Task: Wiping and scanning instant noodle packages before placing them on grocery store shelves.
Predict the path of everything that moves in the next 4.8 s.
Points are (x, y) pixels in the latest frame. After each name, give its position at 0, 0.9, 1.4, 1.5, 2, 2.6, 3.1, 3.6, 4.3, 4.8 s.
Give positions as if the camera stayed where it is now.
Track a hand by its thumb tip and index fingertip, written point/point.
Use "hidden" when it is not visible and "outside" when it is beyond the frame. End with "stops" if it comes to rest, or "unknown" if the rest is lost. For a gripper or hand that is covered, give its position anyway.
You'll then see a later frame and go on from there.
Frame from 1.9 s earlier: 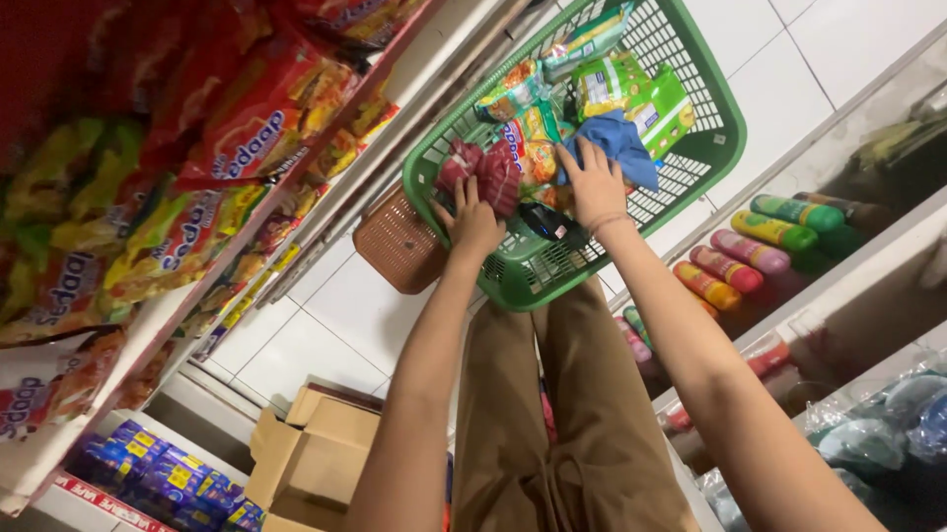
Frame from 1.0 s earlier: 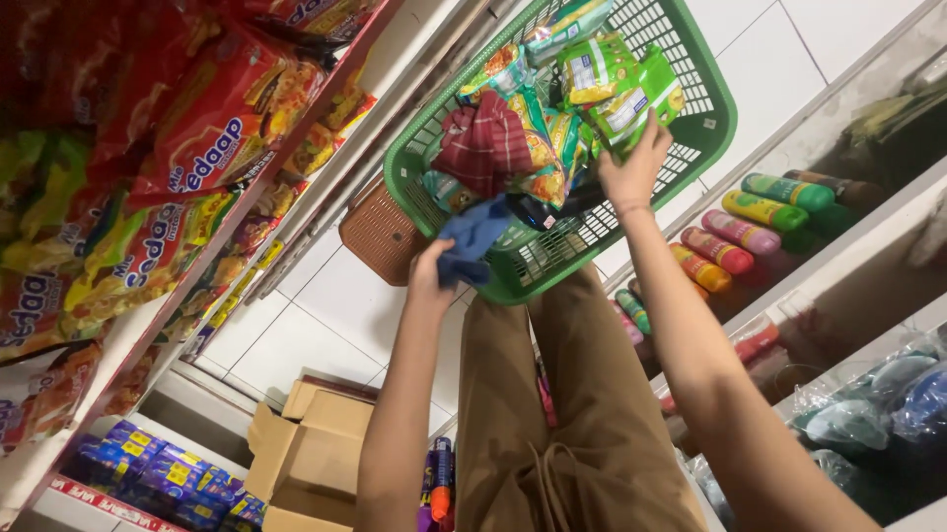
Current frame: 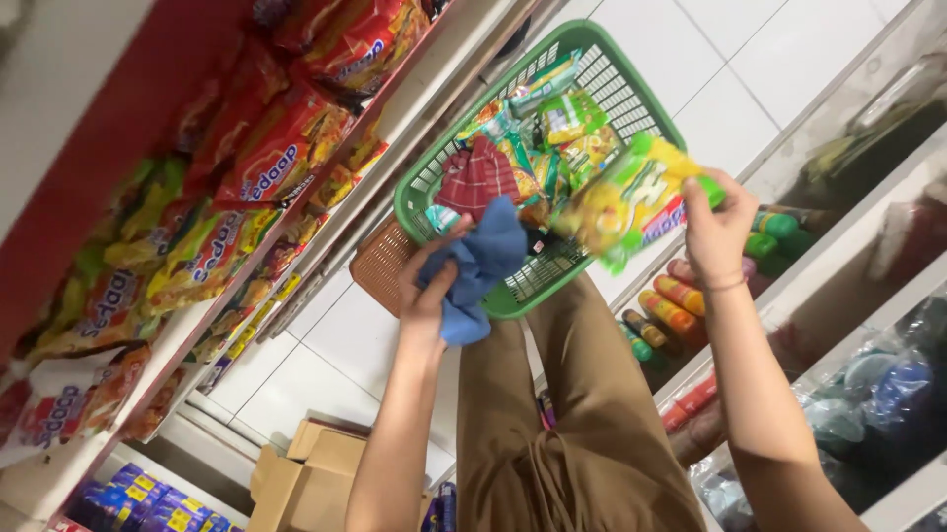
blue cloth: (476, 266) (551, 479) outside outside outside outside (671, 512) outside outside outside
green Sedaap noodle packet: (636, 202) (679, 299) (713, 335) (735, 344) (755, 344) (707, 293) (647, 297) (615, 304) (643, 317) (546, 308)
left hand: (456, 266)/(459, 233) (560, 407)/(562, 392) (697, 377)/(718, 352) (636, 354)/(657, 337) (663, 442)/(699, 424) (710, 428)/(655, 396) (640, 425)/(666, 406) (636, 382)/(567, 342) (629, 412)/(578, 395) (647, 412)/(647, 384)
right hand: (686, 184)/(681, 181) (736, 228)/(682, 194) (777, 273)/(688, 234) (807, 285)/(698, 239) (827, 271)/(684, 230) (698, 269)/(611, 248) (815, 207)/(685, 150) (740, 168)/(619, 149) (641, 248)/(597, 247) (639, 221)/(573, 222)

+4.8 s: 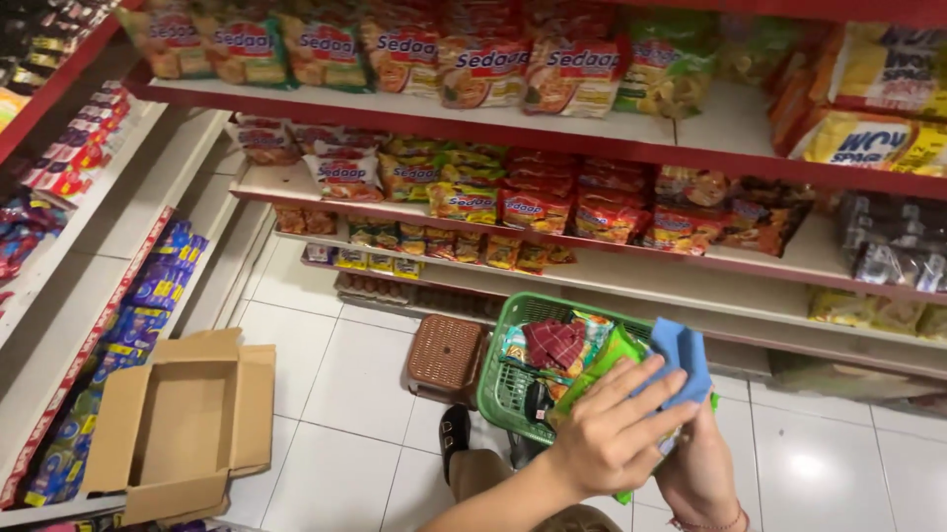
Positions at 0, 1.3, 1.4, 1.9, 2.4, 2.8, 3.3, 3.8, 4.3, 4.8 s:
blue cloth: (678, 364) (708, 272) (678, 254) (763, 242) (679, 318) (626, 316) stops
red plaid cloth: (553, 343) (553, 343) (553, 343) (553, 343) (553, 343) (586, 302) (826, 403) (812, 442) (767, 435) (620, 312)
green Sedaap noodle packet: (614, 377) (713, 397) (723, 399) (719, 460) outside outside (698, 519) (749, 447) (757, 431) (628, 384)
left hand: (654, 433)/(688, 402) (576, 421)/(603, 414) (557, 401)/(583, 385) (625, 428)/(660, 409) (605, 387)/(623, 351) (553, 336)/(546, 306) (675, 524)/(725, 464) (664, 498)/(693, 475) (647, 480)/(669, 471) (584, 432)/(559, 337)
right hand: (704, 388)/(663, 364) (819, 408)/(766, 357) (829, 413)/(771, 364) (824, 487)/(771, 441) outside outside/(703, 528) (677, 497)/(675, 472) (770, 494)/(738, 463) (823, 474)/(773, 408) (728, 415)/(685, 375)

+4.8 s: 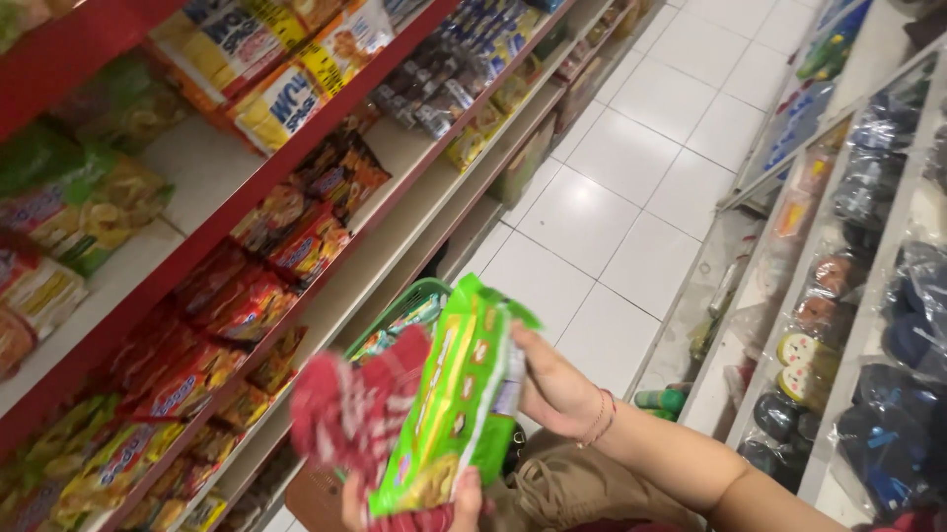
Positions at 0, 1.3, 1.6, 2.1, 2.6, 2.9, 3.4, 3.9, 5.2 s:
red plaid cloth: (363, 414) (429, 370) (393, 326) (341, 369) stops
green Sedaap noodle packet: (456, 399) (509, 439) (530, 417) (569, 414) (496, 370) (497, 351) (580, 302) (593, 310) (526, 307)
black barcode scanner: (430, 379) (430, 379) (430, 379) (430, 379) (430, 379) (430, 379) (430, 379) (432, 363) (370, 494)
left hand: (477, 471)/(383, 443) (468, 418)/(434, 376) (418, 339)/(401, 326) (507, 421)/(487, 335) (451, 370)/(454, 371) (424, 353)/(436, 370) (494, 350)/(486, 336) (494, 354)/(475, 338) (479, 480)/(473, 468)
right hand: (520, 326)/(476, 331) (490, 406)/(450, 402) (529, 357)/(490, 389) (530, 342)/(498, 376) (540, 318)/(486, 332) (521, 355)/(502, 321) (596, 308)/(594, 287) (610, 313)/(609, 295) (549, 331)/(538, 285)

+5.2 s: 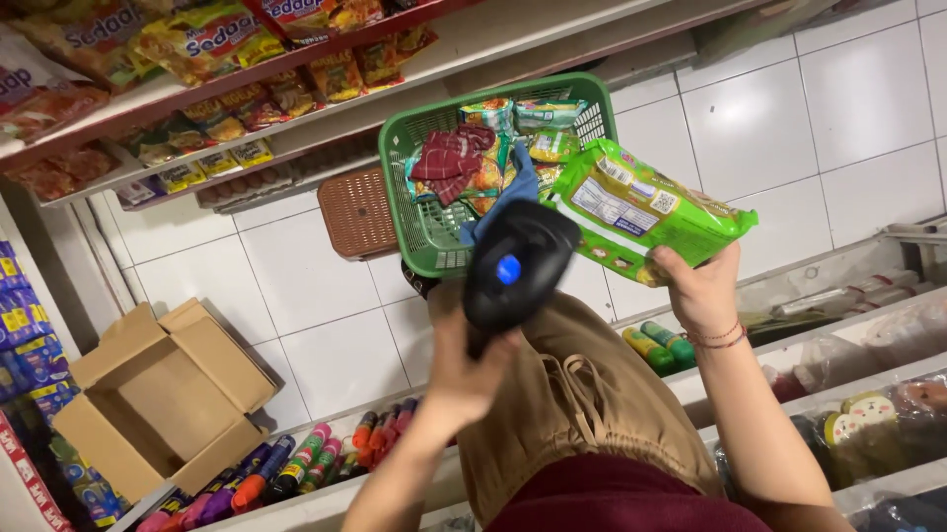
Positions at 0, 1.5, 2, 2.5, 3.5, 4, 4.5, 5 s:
green Sedaap noodle packet: (648, 214) (657, 232) (621, 241) (509, 189) outside hidden hidden hidden
black barcode scanner: (515, 270) (472, 233) (476, 249) stops
left hand: (512, 333)/(511, 321) (495, 258)/(474, 229) (514, 228)/(541, 235) (449, 204)/(437, 140) outside outside (353, 76)/(290, 24) (536, 258)/(534, 225)
right hand: (656, 251)/(675, 203) (667, 266)/(685, 225) (628, 271)/(647, 233) (601, 152)/(566, 111) outside unknown

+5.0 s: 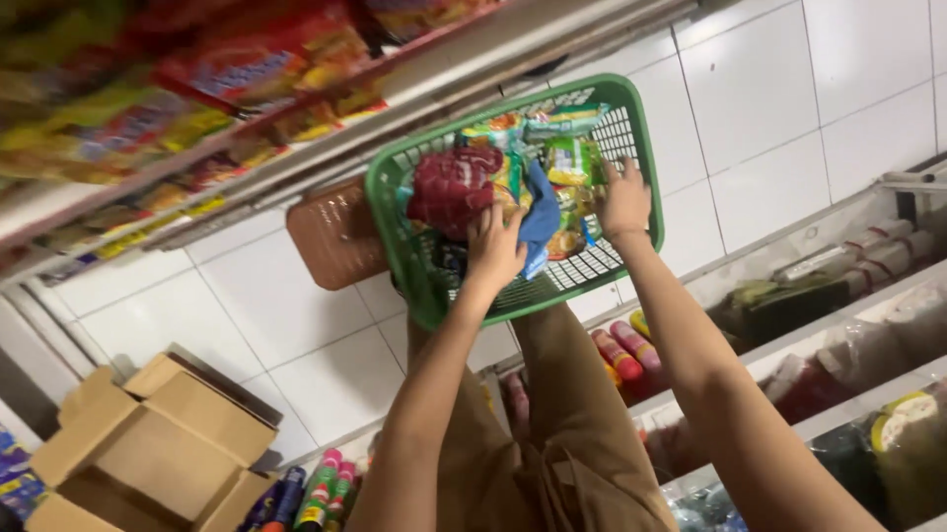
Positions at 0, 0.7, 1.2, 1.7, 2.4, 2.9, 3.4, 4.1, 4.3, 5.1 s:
green Sedaap noodle packet: (573, 160) (607, 207) (610, 235) (629, 223) (642, 189) (623, 192) (625, 191) (657, 257) (627, 263) (276, 315)
black barcode scanner: (451, 259) (451, 259) (451, 259) (467, 243) (478, 270) (602, 422) (595, 421) (461, 268) (493, 282) (493, 282)
left hand: (523, 247)/(521, 210) (569, 234)/(552, 199) (581, 262)/(585, 241) (503, 251)/(457, 222) (492, 310)/(471, 291) (590, 467)/(571, 392) (578, 462)/(552, 385) (493, 304)/(478, 279) (515, 291)/(501, 267) (206, 286)/(254, 275)
right hand: (599, 194)/(604, 161) (660, 202)/(648, 190) (672, 221)/(621, 214) (657, 226)/(650, 201) (697, 183)/(652, 165) (679, 184)/(631, 154) (682, 181)/(638, 151) (683, 248)/(659, 232) (646, 259)/(642, 230) (353, 288)/(351, 253)

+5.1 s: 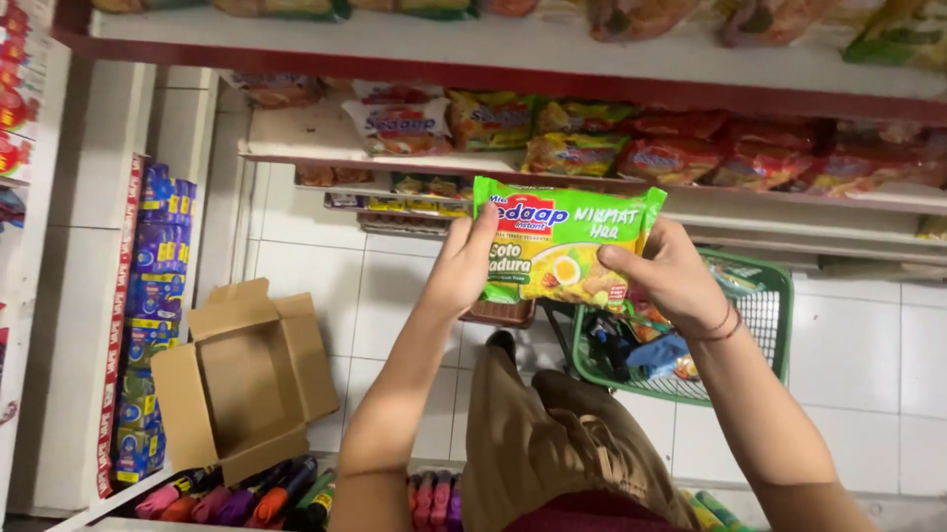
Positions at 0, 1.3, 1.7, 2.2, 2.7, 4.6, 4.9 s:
green Sedaap noodle packet: (565, 244) (581, 96) (902, 8) outside outside hidden hidden
left hand: (491, 209)/(513, 220) (545, 154)/(529, 81) (720, 81)/outside (861, 55)/outside (855, 35)/outside unknown
right hand: (605, 254)/(597, 232) (613, 161)/(630, 52) (885, 65)/(918, 7) outside outside (902, 181)/(936, 173) (736, 305)/(753, 282)

